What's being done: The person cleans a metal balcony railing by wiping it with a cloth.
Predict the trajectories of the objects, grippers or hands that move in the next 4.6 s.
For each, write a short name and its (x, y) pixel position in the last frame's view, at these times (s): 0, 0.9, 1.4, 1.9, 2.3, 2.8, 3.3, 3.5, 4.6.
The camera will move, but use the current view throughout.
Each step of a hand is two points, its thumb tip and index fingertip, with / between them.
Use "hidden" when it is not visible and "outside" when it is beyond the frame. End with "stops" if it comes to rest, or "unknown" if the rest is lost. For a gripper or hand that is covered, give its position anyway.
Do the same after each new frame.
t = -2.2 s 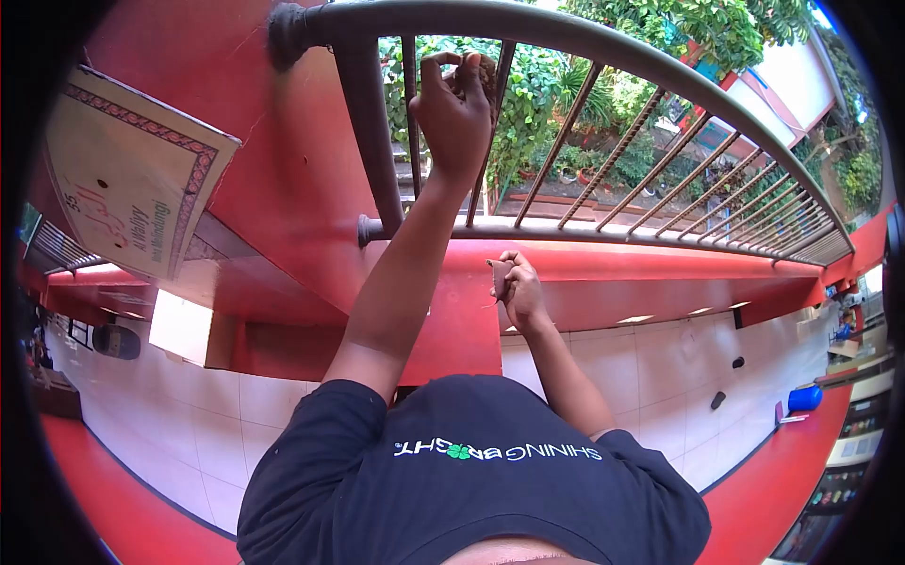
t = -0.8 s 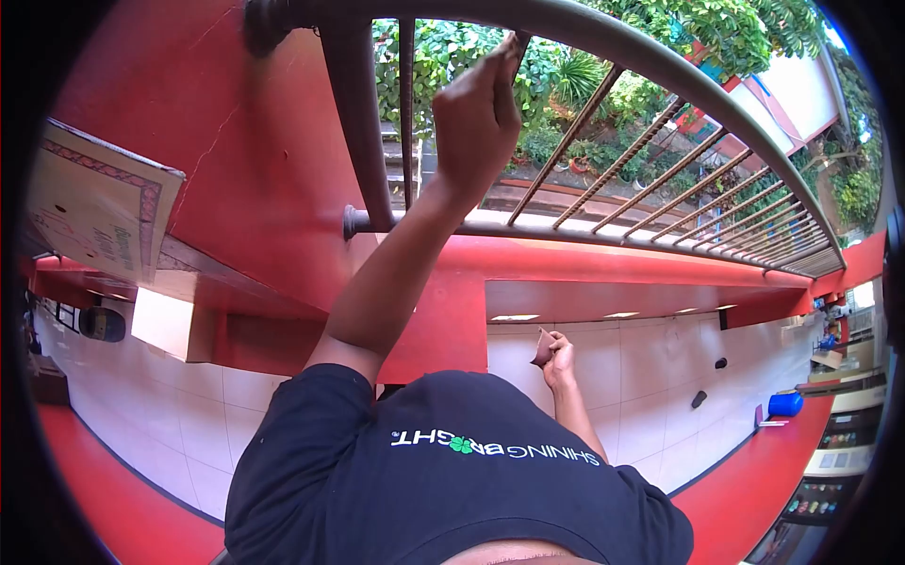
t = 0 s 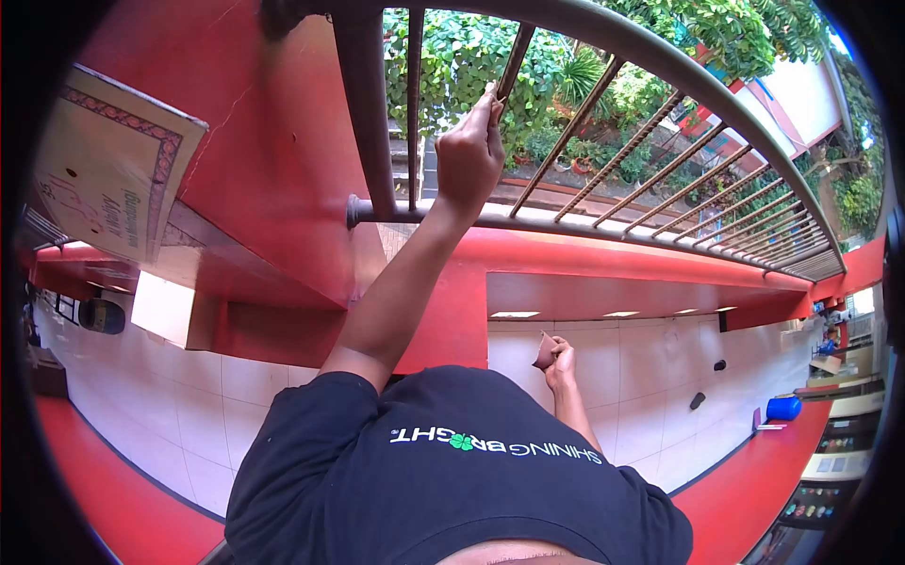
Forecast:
crumpled brown scouring cloth: (495, 96) (499, 107) (514, 40) (502, 39) (513, 58) (519, 42) (498, 74) (511, 68) (503, 90)
folded reddish sandpaper: (544, 353) (545, 357) (550, 366) (598, 268) (614, 177) (588, 164) (571, 143) stops
left hand: (497, 103)/(495, 82) (483, 92)/(499, 95) (489, 34)/(508, 50) (492, 36)/(508, 43) (493, 55)/(506, 58) (499, 45)/(513, 54) (492, 74)/(505, 74) (494, 61)/(506, 68) (503, 109)/(512, 90)
right hand: (552, 348)/(551, 335) (553, 352)/(550, 339) (557, 361)/(555, 351) (605, 237)/(605, 231) (638, 133)/(626, 136) (612, 108)/(616, 105) (594, 89)/(581, 96) stops

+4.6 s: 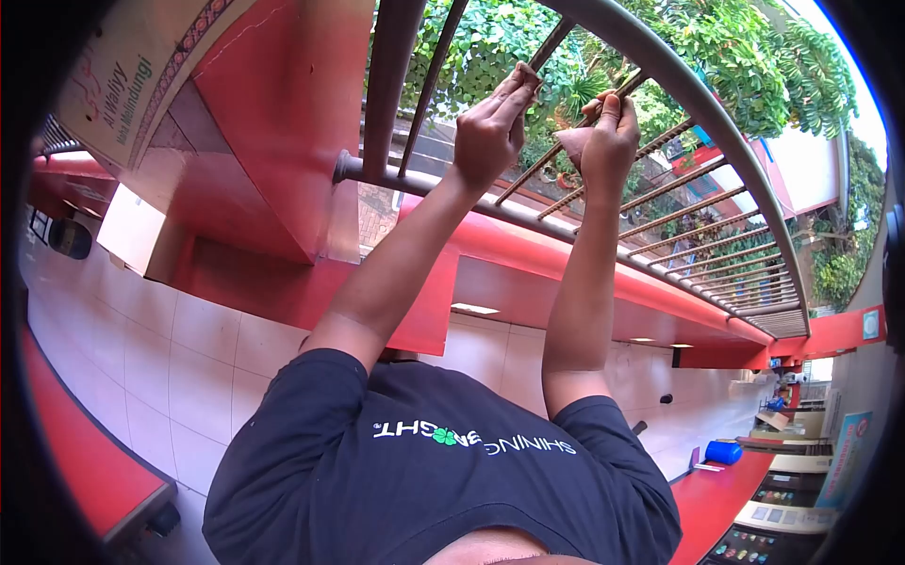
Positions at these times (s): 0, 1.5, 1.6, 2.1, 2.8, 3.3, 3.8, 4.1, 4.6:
crumpled brown scouring cloth: (527, 75) (564, 29) (553, 36) (569, 33) (529, 41) (497, 65) (548, 32) (558, 53) (552, 28)
left hand: (523, 93)/(536, 76) (543, 46)/(553, 22) (542, 58)/(557, 34) (549, 54)/(564, 35) (520, 50)/(526, 39) (484, 36)/(490, 32) (554, 50)/(550, 27) (551, 28)/(563, 32) (562, 46)/(557, 40)

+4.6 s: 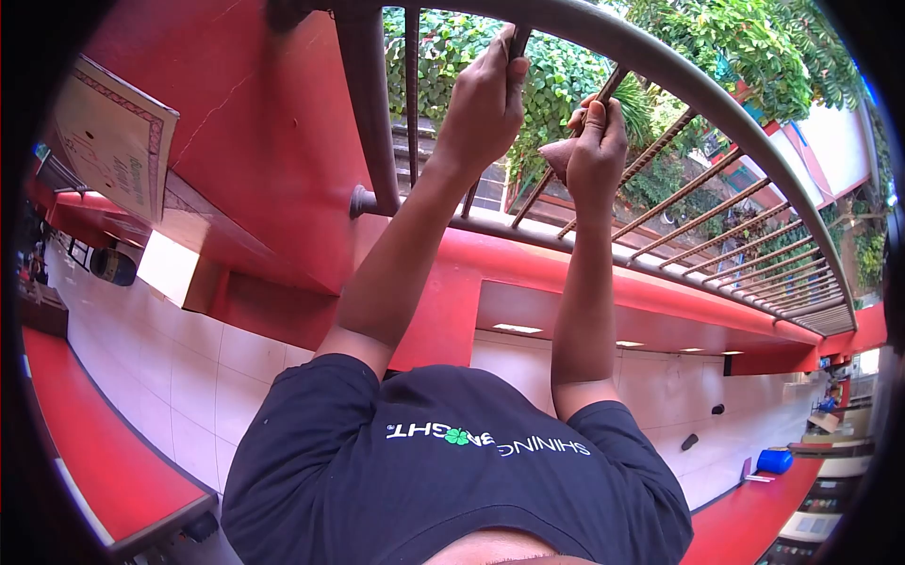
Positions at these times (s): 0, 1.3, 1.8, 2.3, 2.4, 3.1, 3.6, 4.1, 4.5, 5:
crumpled brown scouring cloth: (511, 40) hidden (492, 92) (485, 101) (479, 136) (473, 149) (477, 133) (465, 186) (459, 203) (469, 153)
left hand: (523, 57)/(522, 51) (506, 56)/(488, 83) (499, 95)/(487, 110) (490, 114)/(479, 128) (483, 137)/(481, 143) (477, 150)/(476, 152) (477, 150)/(477, 146) (465, 188)/(469, 181) (465, 206)/(461, 197) (478, 170)/(466, 149)

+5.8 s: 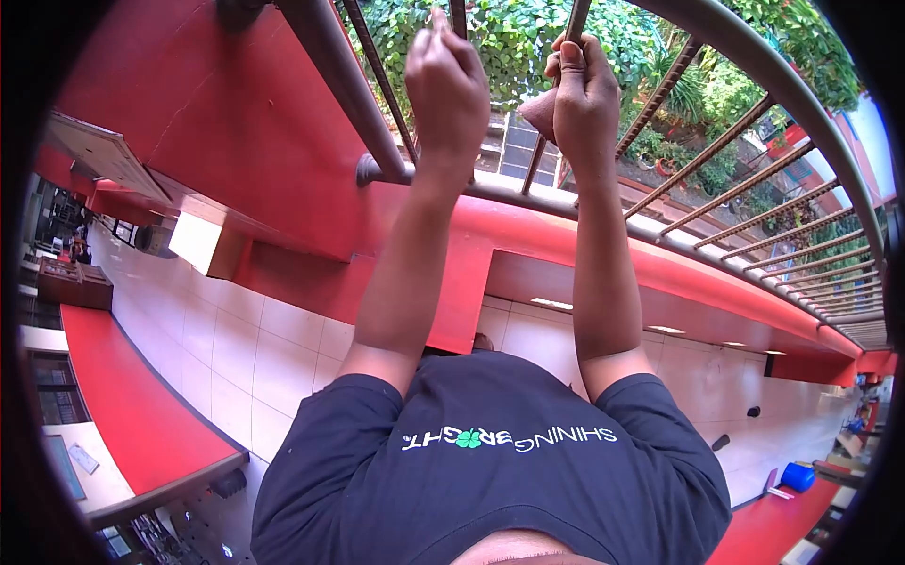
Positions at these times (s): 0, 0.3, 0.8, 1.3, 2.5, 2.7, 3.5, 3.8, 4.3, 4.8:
crumpled brown scouring cloth: (438, 20) (448, 48) (441, 16) outside (450, 52) (460, 150) (458, 142) (459, 122) (453, 83) (450, 85)
left hand: (451, 38)/(439, 16) (453, 48)/(453, 34) outside/(454, 5) (459, 6)/outside (455, 70)/(459, 84) (458, 146)/(466, 149) (460, 150)/(467, 153) (457, 134)/(467, 134) (447, 101)/(457, 110) (448, 100)/(453, 116)

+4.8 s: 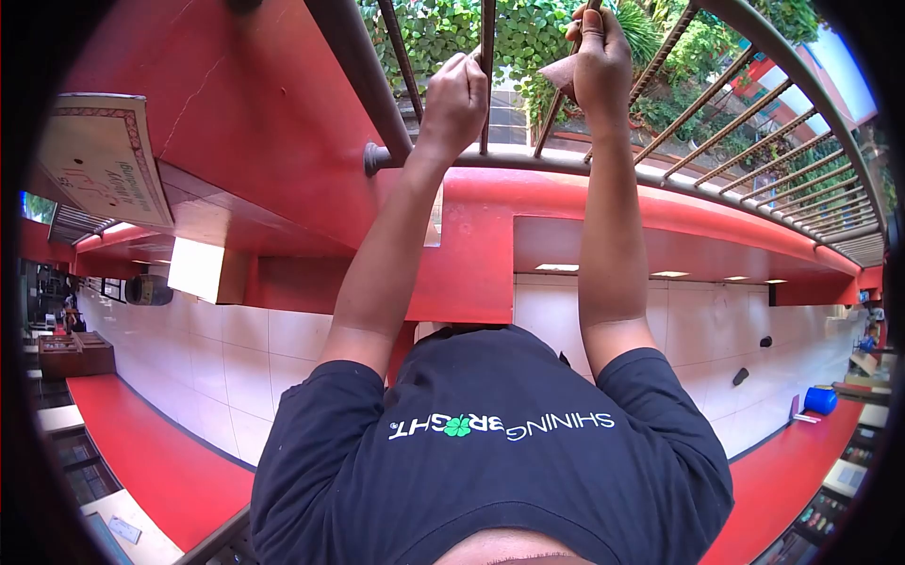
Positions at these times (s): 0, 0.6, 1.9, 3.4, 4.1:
crumpled brown scouring cloth: (475, 55) (475, 48) (485, 11) (489, 49) outside
left hand: (478, 68)/(479, 84) (476, 61)/(482, 66) outside/(514, 15) (473, 41)/(503, 52) outside

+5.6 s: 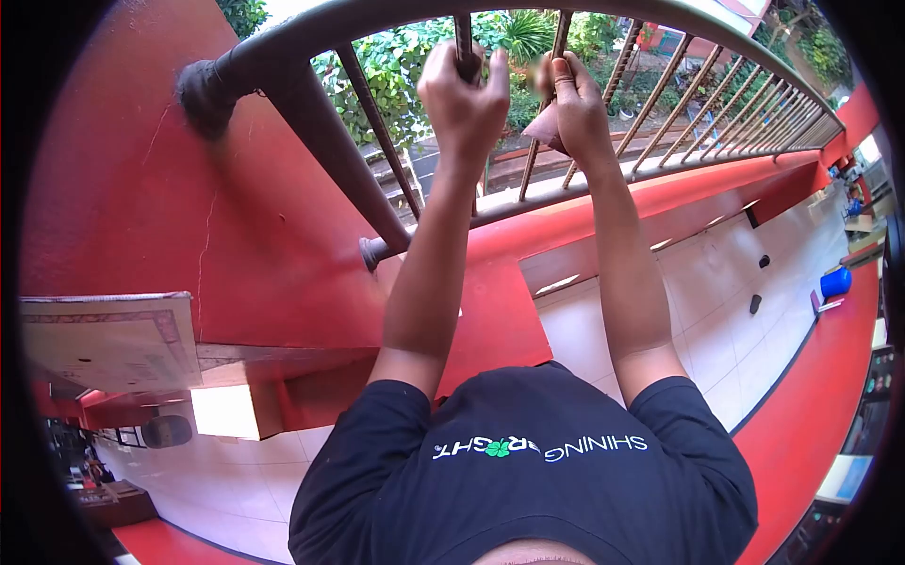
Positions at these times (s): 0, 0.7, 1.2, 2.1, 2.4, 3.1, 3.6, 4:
crumpled brown scouring cloth: (468, 62) (469, 169) (491, 264) (443, 223) (412, 184) (415, 198) (411, 171) (424, 191)
folded reddish sandpaper: (544, 129) (551, 172) (526, 290) (362, 248) (322, 192) hidden hidden hidden
left hand: (496, 59)/(480, 69) (472, 177)/(464, 159) (499, 262)/(494, 254) (375, 247)/(354, 248) (337, 190)/(315, 180) (318, 166)/(329, 160) (328, 163)/(326, 164) (322, 166)/(323, 166)
right hand: (555, 60)/(540, 71) (566, 115)/(560, 114) (504, 248)/(499, 252) (460, 201)/(457, 200) (424, 183)/(415, 176) (416, 200)/(409, 186) (422, 189)/(413, 179) (425, 197)/(417, 183)

